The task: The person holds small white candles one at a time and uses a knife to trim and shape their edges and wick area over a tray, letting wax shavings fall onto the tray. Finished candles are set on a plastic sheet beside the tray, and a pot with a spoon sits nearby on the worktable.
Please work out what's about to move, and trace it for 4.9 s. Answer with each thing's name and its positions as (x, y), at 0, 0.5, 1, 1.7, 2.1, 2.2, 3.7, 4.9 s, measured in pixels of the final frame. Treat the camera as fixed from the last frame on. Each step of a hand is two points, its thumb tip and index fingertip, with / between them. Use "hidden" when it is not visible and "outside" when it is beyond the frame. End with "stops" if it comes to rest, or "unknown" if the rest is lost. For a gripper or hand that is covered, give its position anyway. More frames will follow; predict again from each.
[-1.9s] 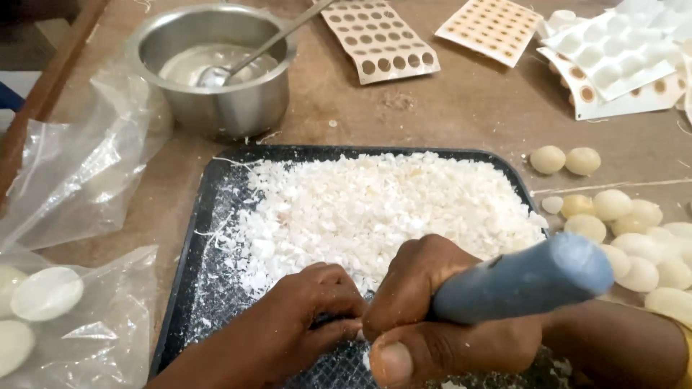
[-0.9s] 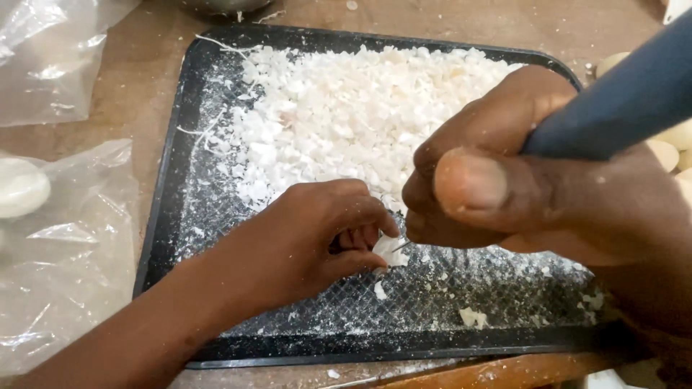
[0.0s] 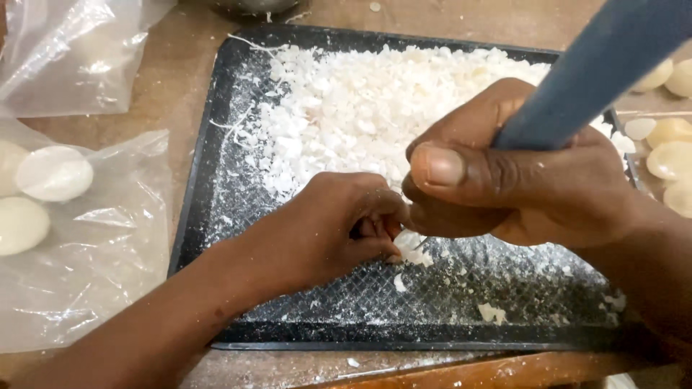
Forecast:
blue-handled knife: (532, 130) (608, 128) (587, 170) (599, 76) (584, 114) (539, 144) (565, 137) (520, 220)
small white wax candle piece: (408, 243) (404, 234) (402, 234) (413, 234) (418, 238) (414, 245) (421, 240) hidden
left hand: (400, 257)/(401, 231) (393, 246)/(419, 228) (395, 244)/(416, 227) (403, 250)/(415, 224) (412, 260)/(414, 218) (413, 257)/(416, 207) (418, 253)/(423, 199) (417, 213)/(407, 217)
right hand: (449, 151)/(511, 207) (527, 173)/(562, 222) (512, 235)/(560, 261) (533, 85)/(568, 159) (495, 144)/(533, 199) (433, 171)/(456, 220) (477, 178)/(461, 230) (450, 279)/(513, 299)

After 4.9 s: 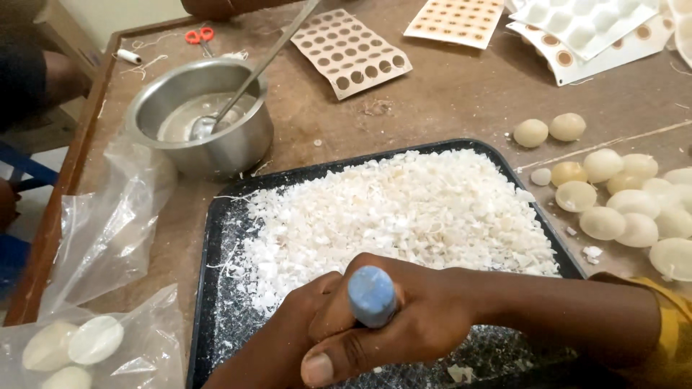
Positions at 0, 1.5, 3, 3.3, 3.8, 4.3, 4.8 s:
blue-handled knife: (372, 303) (402, 185) (409, 229) (426, 227) (413, 258) (430, 196) (420, 244)
left hand: (357, 296)/(360, 299) (360, 328)/(366, 307) (358, 327)/(370, 305) (356, 329)/(375, 306) (362, 330)/(364, 302) (353, 321)/(366, 311) (358, 322)/(365, 312)
right hand: (317, 364)/(388, 363) (363, 193)/(408, 230) (366, 253)/(418, 278) (390, 247)/(444, 275) (357, 301)/(427, 305) (400, 217)/(447, 243) (381, 282)/(445, 292)

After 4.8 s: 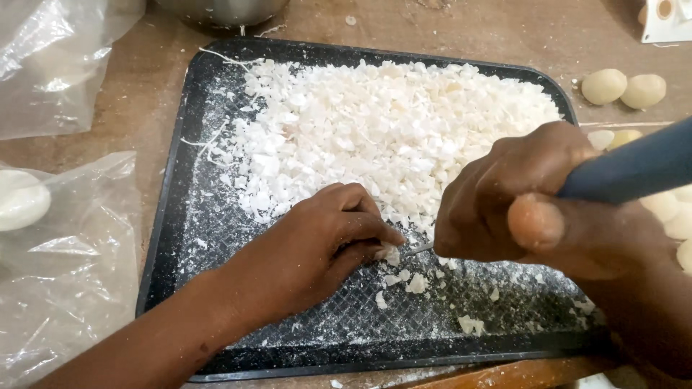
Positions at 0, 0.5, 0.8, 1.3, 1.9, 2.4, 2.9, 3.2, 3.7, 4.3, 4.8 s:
blue-handled knife: (592, 182) (618, 163) (594, 187) (605, 110) (611, 150) (561, 140) (542, 94) (487, 109) (480, 145) (444, 255) (557, 293)
small white wax candle piece: (388, 254) (387, 252) (386, 253) (390, 248) (384, 251) (384, 252) (384, 253) (383, 249) (378, 246) (372, 211) (364, 191)
left hand: (388, 260)/(393, 250) (384, 259)/(393, 247) (379, 258)/(391, 246) (382, 260)/(397, 245) (389, 266)/(397, 244) (386, 267)/(396, 246) (388, 269)/(396, 243) (381, 269)/(401, 231) (383, 271)/(384, 247) (378, 223)/(378, 204) (365, 208)/(359, 184)
right hand: (536, 220)/(567, 253) (583, 193)/(595, 235) (523, 231)/(558, 264) (550, 129)/(580, 180) (571, 164)/(582, 219) (509, 159)/(541, 218) (481, 87)/(508, 156) (515, 48)/(493, 90) (487, 77)/(511, 55) (457, 289)/(436, 252) (556, 301)/(527, 287)

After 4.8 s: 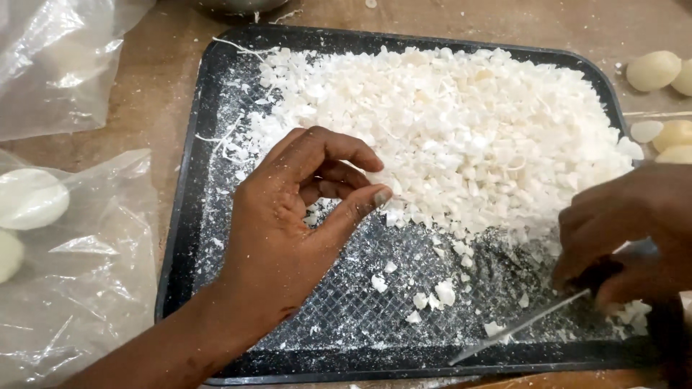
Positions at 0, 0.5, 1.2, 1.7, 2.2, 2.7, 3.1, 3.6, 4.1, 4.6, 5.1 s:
blue-handled knife: (589, 286) (542, 304) (546, 262) (500, 267) (454, 250) (445, 256) (446, 260) (443, 261) (440, 260) (455, 256) (451, 259)
small white wax candle piece: (381, 180) (378, 184) (392, 213) (368, 251) (382, 236) (377, 240) (375, 241) (373, 239) (375, 237) stops
left hand: (382, 199)/(376, 173) (382, 203)/(381, 175) (385, 229)/(390, 196) (389, 264)/(390, 212) (371, 232)/(374, 221) (352, 239)/(360, 231) (360, 238)/(363, 233) (358, 232)/(363, 231) (361, 239)/(361, 234) (365, 235)/(371, 220) (373, 224)/(370, 222)
right hand: (588, 295)/(555, 278) (544, 319)/(518, 303) (581, 279)/(556, 260) (509, 287)/(488, 271) (476, 277)/(487, 268) (465, 287)/(474, 270) (464, 292)/(481, 284) (464, 297)/(479, 291) (456, 296)/(473, 290) (476, 285)/(493, 279) (469, 294)/(491, 289)

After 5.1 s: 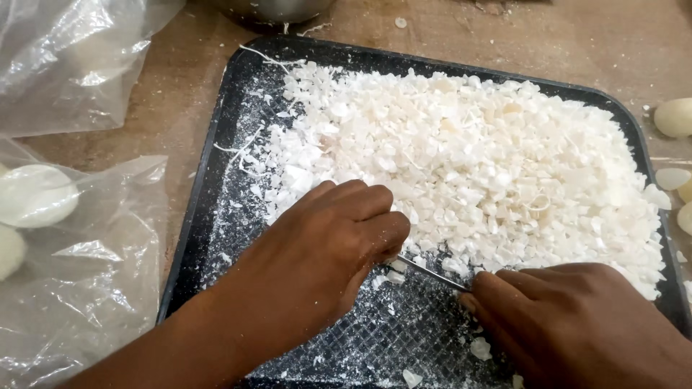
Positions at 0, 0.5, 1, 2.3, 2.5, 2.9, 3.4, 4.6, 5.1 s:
blue-handled knife: (461, 289) (451, 293) (472, 286) (477, 340) (480, 342) (483, 303) (472, 309) (452, 309) (455, 308)
left hand: (391, 252)/(388, 249) (377, 255)/(380, 254) (398, 271)/(403, 248) (388, 349)/(362, 332) (386, 342)/(361, 333) (391, 291)/(387, 282) (383, 306)/(369, 302) (404, 285)/(418, 194) (399, 304)/(404, 197)
right hand: (477, 327)/(499, 324) (467, 327)/(490, 326) (495, 321)/(509, 316) (491, 365)/(516, 360) (496, 366)/(523, 361) (503, 331)/(526, 329) (499, 343)/(503, 319) (484, 341)/(497, 321) (487, 344)/(496, 322)

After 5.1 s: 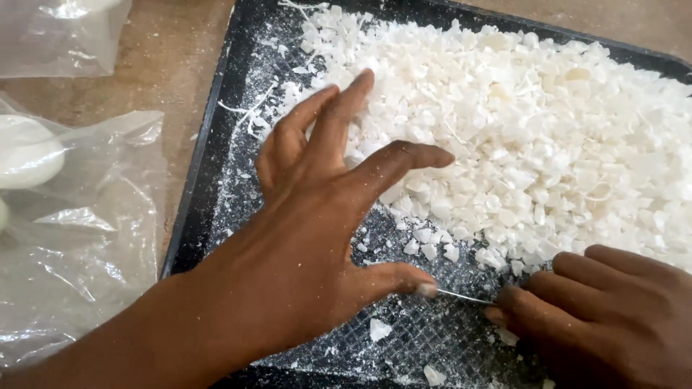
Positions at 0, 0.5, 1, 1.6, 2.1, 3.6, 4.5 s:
blue-handled knife: (484, 303) (489, 306) (483, 309) (495, 309) (492, 307) (495, 302) (498, 332)
left hand: (428, 299)/(449, 176) (411, 286)/(439, 132) (407, 290)/(432, 130) (422, 290)/(435, 124) (415, 286)/(436, 130) (427, 281)/(447, 135) (431, 320)/(488, 140)
right hand: (509, 338)/(522, 316) (508, 340)/(528, 323) (514, 353)/(530, 332) (512, 338)/(527, 311) (512, 342)/(527, 319) (510, 334)/(521, 305) (518, 351)/(531, 327)

